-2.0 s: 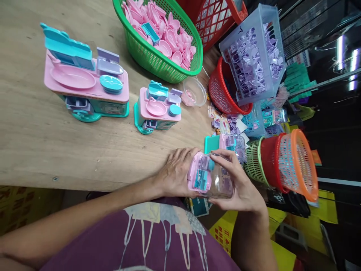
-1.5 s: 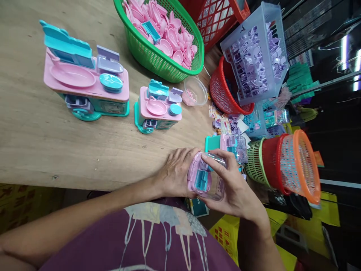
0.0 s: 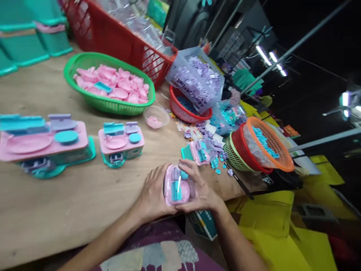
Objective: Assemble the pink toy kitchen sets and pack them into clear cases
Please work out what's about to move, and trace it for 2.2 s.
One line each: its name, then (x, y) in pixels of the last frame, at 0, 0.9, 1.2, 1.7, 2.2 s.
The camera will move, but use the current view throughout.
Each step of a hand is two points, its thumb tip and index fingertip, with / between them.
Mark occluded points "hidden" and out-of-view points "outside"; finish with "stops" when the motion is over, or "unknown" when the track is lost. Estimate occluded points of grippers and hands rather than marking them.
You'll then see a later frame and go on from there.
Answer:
pink and teal toy kitchen set: (177, 187) (217, 149) stops
clear plastic case cover: (182, 184) (215, 142) stops
left hand: (179, 205)/(174, 166) (176, 138)/(170, 124) (186, 137)/(178, 124) (197, 139)/(197, 124) (218, 134)/(226, 127)
right hand: (177, 213)/(180, 168) (199, 162)/(204, 150) (212, 153)/(212, 146) (205, 143)/(207, 134) (221, 133)/(219, 126)

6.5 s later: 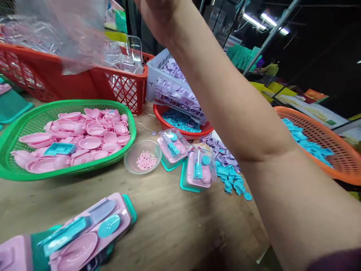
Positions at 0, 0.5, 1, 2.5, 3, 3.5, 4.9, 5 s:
clear plastic case cover: hidden (166, 233) (158, 229) hidden hidden (166, 213) (177, 212) (178, 210)
clear plastic case cover: hidden (166, 212) (158, 209) (168, 188) stops
clear plastic bag: (140, 128) (183, 225) (178, 221) (195, 227) (200, 208) (233, 178) (229, 175) (229, 175)

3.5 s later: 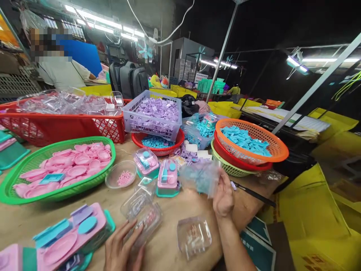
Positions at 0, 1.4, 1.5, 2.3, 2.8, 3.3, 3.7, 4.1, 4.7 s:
pink and teal toy kitchen set: (73, 239) (73, 239) (73, 239) (73, 239) (84, 236) (126, 250) (133, 243) (127, 255) (124, 256)
clear plastic case cover: (194, 236) (194, 236) (203, 224) (192, 232) (186, 255) hidden hidden hidden hidden
clear plastic case cover: (147, 224) (155, 218) (155, 216) (154, 219) (154, 219) hidden hidden hidden hidden
left hand: (138, 241)/(143, 227) (162, 201)/(160, 187) (162, 206)/(159, 192) (148, 189)/(142, 176) (101, 212)/(79, 196) outside/(81, 243) outside/(85, 242) outside/(76, 246) outside/(76, 245)
right hand: (227, 181)/(219, 169) (195, 197)/(190, 184) (200, 213)/(193, 187) (196, 255)/(185, 205) (206, 256)/(186, 212) outside/(130, 215) outside/(60, 259) outside outside

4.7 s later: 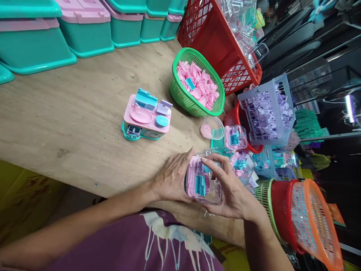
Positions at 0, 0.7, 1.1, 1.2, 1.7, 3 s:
left hand: (198, 199)/(197, 149) (199, 200)/(197, 153) (196, 197)/(198, 154) (196, 196)/(198, 154) (197, 198)/(200, 156) (196, 199)/(201, 160)
right hand: (204, 201)/(202, 160) (205, 200)/(197, 158) (201, 202)/(198, 159) (202, 202)/(200, 161) (205, 201)/(196, 160) (202, 203)/(195, 157)

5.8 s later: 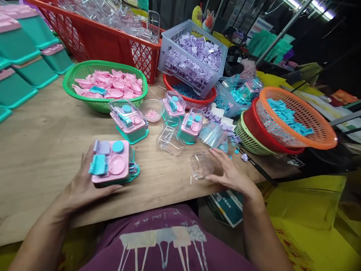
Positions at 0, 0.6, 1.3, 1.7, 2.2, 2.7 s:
pink and teal toy kitchen set: (112, 163) (157, 182) (151, 184) stops
clear plastic case cover: (201, 165) (176, 188) (156, 183) (158, 184) (152, 183) (149, 185)
left hand: (120, 179)/(97, 144) (165, 208)/(150, 158) (163, 207)/(152, 160) (162, 205)/(154, 160) stops
right hand: (206, 175)/(206, 154) (177, 216)/(170, 158) (160, 202)/(144, 160) (162, 202)/(146, 160) (158, 206)/(139, 160) (154, 204)/(134, 160)

